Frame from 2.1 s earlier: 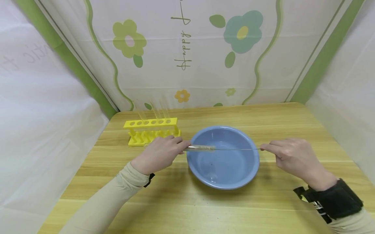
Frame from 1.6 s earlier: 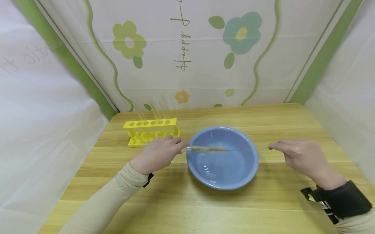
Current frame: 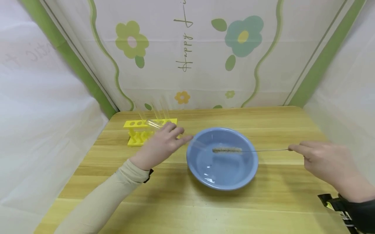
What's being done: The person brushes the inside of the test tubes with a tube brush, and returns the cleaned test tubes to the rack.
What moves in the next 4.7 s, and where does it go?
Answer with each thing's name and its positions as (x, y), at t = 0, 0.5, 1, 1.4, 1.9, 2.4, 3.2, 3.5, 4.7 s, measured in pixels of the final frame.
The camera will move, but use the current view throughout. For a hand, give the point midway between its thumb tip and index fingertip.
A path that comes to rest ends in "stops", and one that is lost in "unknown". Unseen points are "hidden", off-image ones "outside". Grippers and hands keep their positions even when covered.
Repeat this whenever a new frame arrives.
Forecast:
wire test tube brush: (249, 151) (242, 151) (235, 152) (229, 154) (229, 154) (229, 155) (226, 155) (225, 155) (229, 156)
clear glass test tube: (174, 134) (124, 108) (107, 102) (110, 104) (116, 108) (124, 118) stops
left hand: (183, 137) (129, 102) (110, 99) (114, 100) (121, 104) (128, 113) (123, 113) (124, 110) (138, 102)
right hand: (303, 148) (293, 148) (282, 147) (273, 151) (273, 153) (272, 153) (263, 155) (262, 154) (265, 163)

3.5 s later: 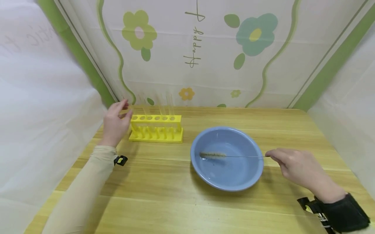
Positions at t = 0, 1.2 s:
left hand: (129, 104) (144, 96)
right hand: (271, 158) (273, 167)

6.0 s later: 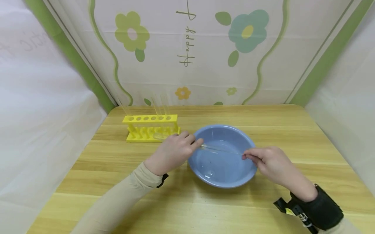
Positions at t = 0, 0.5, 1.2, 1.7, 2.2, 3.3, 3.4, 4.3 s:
wire test tube brush: (206, 147) (197, 146) (198, 147) (197, 147) (198, 147) (206, 146) (208, 146) (213, 149)
right hand: (246, 159) (234, 158) (235, 155) (239, 150) (241, 148) (249, 146) (251, 147) (255, 157)

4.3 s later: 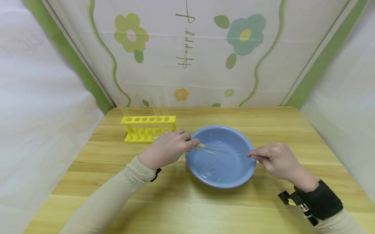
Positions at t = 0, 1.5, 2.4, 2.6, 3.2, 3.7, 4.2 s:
wire test tube brush: (212, 150) (223, 152) (226, 150) (225, 150) (215, 152) (207, 150) (200, 146)
clear glass test tube: (185, 144) (180, 142) (177, 141) (177, 141) (185, 146) (188, 145) (193, 145)
left hand: (192, 147) (189, 143) (189, 142) (188, 141) (195, 146) (199, 146) (202, 144)
right hand: (253, 157) (265, 164) (268, 161) (266, 163) (254, 159) (252, 157) (245, 156)

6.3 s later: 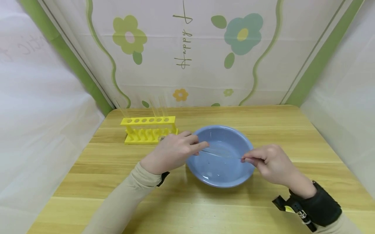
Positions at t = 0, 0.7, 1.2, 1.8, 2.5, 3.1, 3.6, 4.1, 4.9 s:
wire test tube brush: (205, 151) (214, 150) (218, 150) (222, 150) (225, 150) (228, 151) (227, 149) (214, 154) (204, 147)
clear glass test tube: (191, 147) (187, 144) (185, 143) (181, 142) (178, 141) (179, 141) (180, 141) (192, 149) (191, 146)
left hand: (202, 149) (196, 145) (194, 144) (189, 142) (191, 145) (191, 145) (191, 144) (203, 150) (201, 146)
right hand: (244, 159) (256, 164) (260, 164) (264, 163) (269, 162) (271, 162) (269, 161) (257, 159) (250, 152)

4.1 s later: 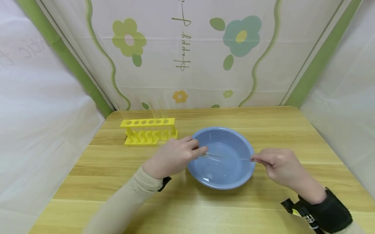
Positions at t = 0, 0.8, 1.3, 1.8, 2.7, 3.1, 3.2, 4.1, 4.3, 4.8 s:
wire test tube brush: (214, 155) (204, 149) (198, 147) (198, 146) (196, 148) (196, 146) (196, 146) (202, 144) (205, 143) (210, 144)
clear glass test tube: (191, 151) (190, 147) (193, 146) (194, 146) (190, 146) (189, 144) (189, 145) (185, 141) (183, 140) (180, 138)
left hand: (202, 152) (200, 148) (201, 145) (204, 148) (198, 145) (196, 144) (196, 144) (193, 143) (192, 143) (188, 139)
right hand: (257, 160) (250, 153) (246, 149) (248, 142) (240, 156) (238, 157) (240, 157) (243, 160) (246, 158) (249, 156)

